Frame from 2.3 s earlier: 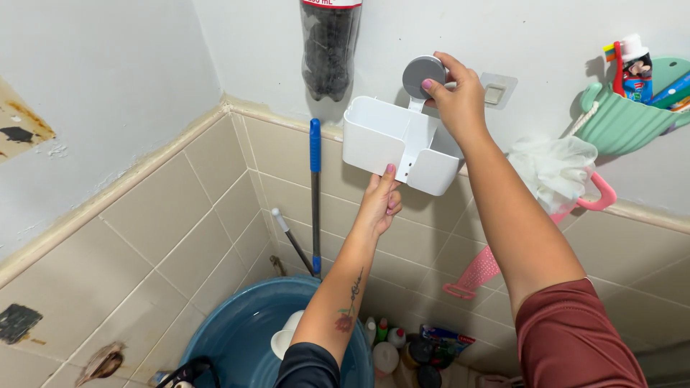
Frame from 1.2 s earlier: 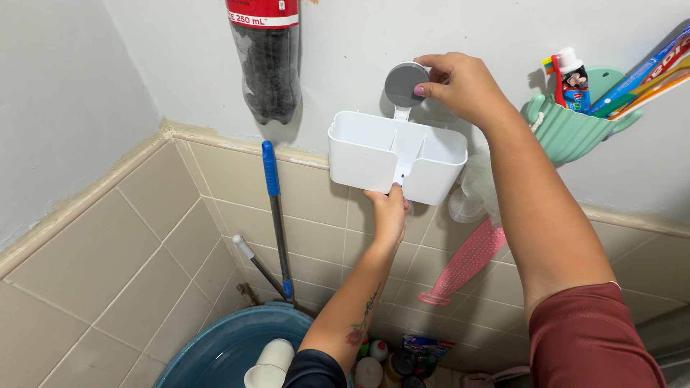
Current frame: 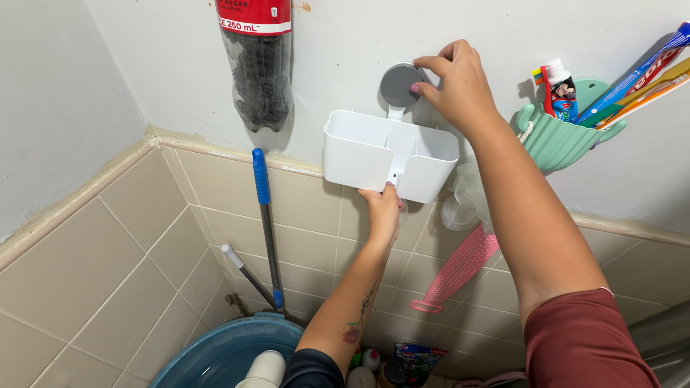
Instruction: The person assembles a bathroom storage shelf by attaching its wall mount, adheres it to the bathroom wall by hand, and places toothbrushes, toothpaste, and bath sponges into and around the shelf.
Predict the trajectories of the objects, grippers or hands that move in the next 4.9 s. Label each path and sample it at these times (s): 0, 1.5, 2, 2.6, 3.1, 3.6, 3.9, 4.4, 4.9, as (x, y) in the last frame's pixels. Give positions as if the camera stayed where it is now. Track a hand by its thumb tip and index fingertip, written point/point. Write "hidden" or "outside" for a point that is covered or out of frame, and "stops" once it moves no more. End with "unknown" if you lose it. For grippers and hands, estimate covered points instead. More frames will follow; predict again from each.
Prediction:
white plastic caddy with gray round mount: (390, 150) (385, 121) (386, 120) (384, 124) stops
left hand: (391, 184)/(372, 176) (387, 159)/(366, 153) (388, 157)/(369, 152) (388, 161)/(370, 157) (386, 166)/(367, 161) (387, 163)/(366, 156) (386, 164)/(363, 158) (385, 166)/(364, 159) (390, 166)/(370, 160)
right hand: (415, 92)/(417, 66) (403, 60)/(411, 22) (403, 57)/(412, 19) (402, 63)/(410, 25) (401, 71)/(407, 36) (402, 67)/(410, 30) (403, 66)/(410, 29) (401, 63)/(406, 30) (402, 84)/(401, 28)

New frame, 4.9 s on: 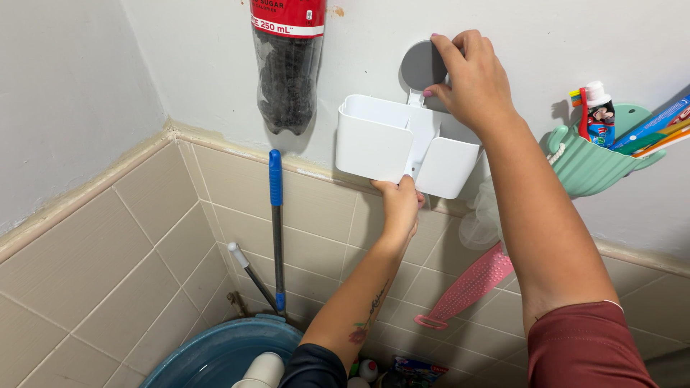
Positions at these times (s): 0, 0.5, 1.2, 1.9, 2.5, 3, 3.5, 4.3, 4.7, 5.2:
right hand: (429, 96)/(434, 39) (433, 91)/(436, 38) (427, 63)/(440, 41) (427, 80)/(450, 47) (391, 94)/(437, 34) (398, 84)/(425, 32) (406, 82)/(425, 37) (433, 64)/(428, 37) (447, 66)/(439, 30) (428, 69)/(428, 35)

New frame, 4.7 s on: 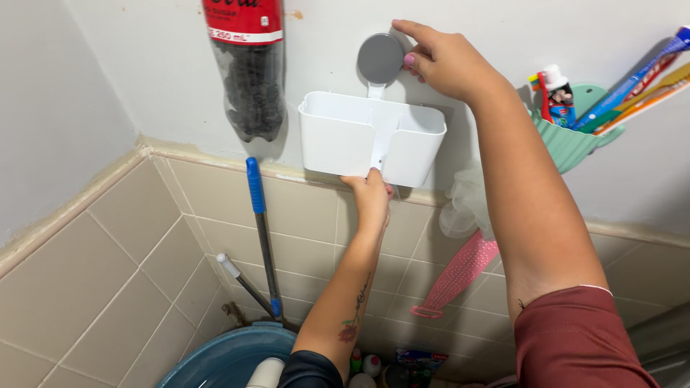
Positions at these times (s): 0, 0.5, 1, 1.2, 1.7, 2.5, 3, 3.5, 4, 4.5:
left hand: (375, 170)/(355, 165) (377, 171)/(354, 166) (382, 170)/(369, 168) (382, 171)/(366, 168) (384, 169)/(371, 168) (384, 169)/(367, 167) (387, 167)/(371, 165) (386, 173)/(370, 165) (392, 172)/(365, 164) (376, 196)/(367, 182)
right hand: (409, 61)/(399, 26) (391, 66)/(388, 32) (397, 63)/(388, 33) (396, 61)/(391, 32) (390, 56)/(391, 32) (390, 53)/(399, 27) (395, 47)/(422, 44) (380, 72)/(389, 59) (391, 73)/(397, 55) (379, 75)/(386, 63)

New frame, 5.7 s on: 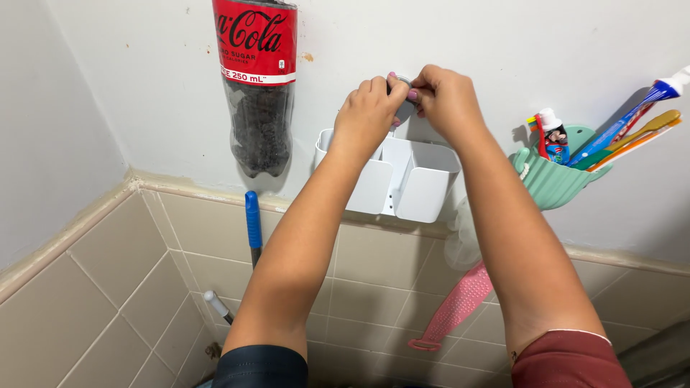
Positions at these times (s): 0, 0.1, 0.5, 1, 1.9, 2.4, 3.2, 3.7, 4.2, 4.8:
left hand: (395, 117)/(394, 81) (398, 117)/(387, 81) (416, 107)/(379, 93) (406, 109)/(395, 70) (417, 104)/(368, 89) (387, 84)/(392, 83) (379, 59)/(380, 69) (374, 103)/(370, 70) (389, 110)/(393, 104) (461, 235)/(446, 241)
right hand: (420, 87)/(417, 85) (411, 89)/(417, 89) (416, 77)/(429, 85) (429, 97)/(436, 98) (428, 98)/(431, 98) (429, 102)/(433, 102) (401, 91)/(433, 93) (404, 108)/(436, 104) (413, 121)/(429, 116) (533, 196)/(543, 187)

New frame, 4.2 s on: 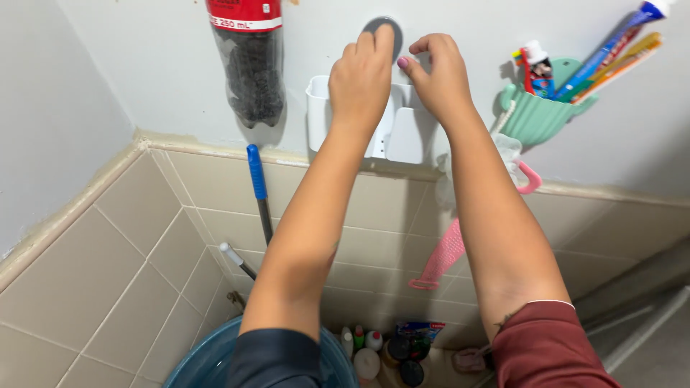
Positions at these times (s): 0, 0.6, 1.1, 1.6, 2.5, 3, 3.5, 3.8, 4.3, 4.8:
small cartoon toothpaste and red toothbrush: (537, 73) (537, 73) (537, 73) (536, 75) (560, 26) (379, 11) (333, 74) (316, 78) (318, 78) (324, 81)
blue toothpaste tube and long toothbrushes: (609, 58) (609, 58) (606, 54) (617, 54) (613, 65) (596, 22) outside (448, 6) (377, 32) (353, 56)
left hand: (377, 55)/(379, 47) (442, 169)/(429, 176) (474, 136)/(470, 135) (539, 74)/(521, 80) (559, 4)/(549, 16) outside (335, 63)/(323, 76) (317, 80)/(304, 86) (308, 89)/(302, 90) (324, 96)/(306, 82)
right hand: (402, 65)/(418, 60) (519, 136)/(529, 126) (569, 68)/(603, 69) (569, 73)/(608, 80) (574, 71)/(597, 78) (576, 38)/(599, 23) outside outside (369, 21)/(374, 17) (344, 65)/(352, 61)

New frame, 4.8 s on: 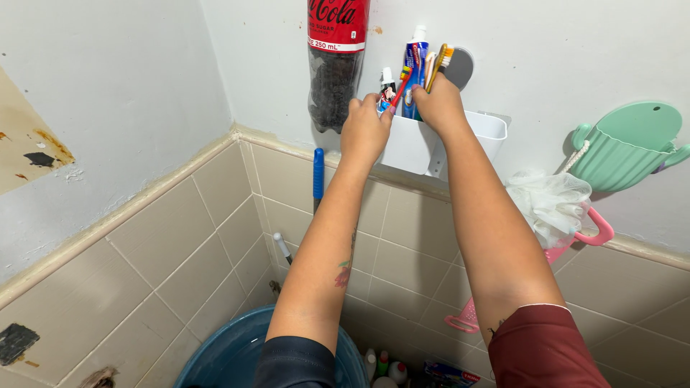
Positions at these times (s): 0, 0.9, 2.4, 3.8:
small cartoon toothpaste and red toothbrush: (391, 96) (377, 94) stops
blue toothpaste tube and long toothbrushes: (423, 78) (404, 94) stops
white mesh bath sponge: (548, 208) (548, 208) (540, 179) (474, 181)
left hand: (390, 110)/(376, 96) (492, 146)/(486, 143) (547, 136)/(544, 136) (444, 166)/(445, 143)
right hand: (413, 86)/(422, 83) (638, 143)/(646, 143) (566, 153)/(564, 132) (474, 123)/(479, 122)

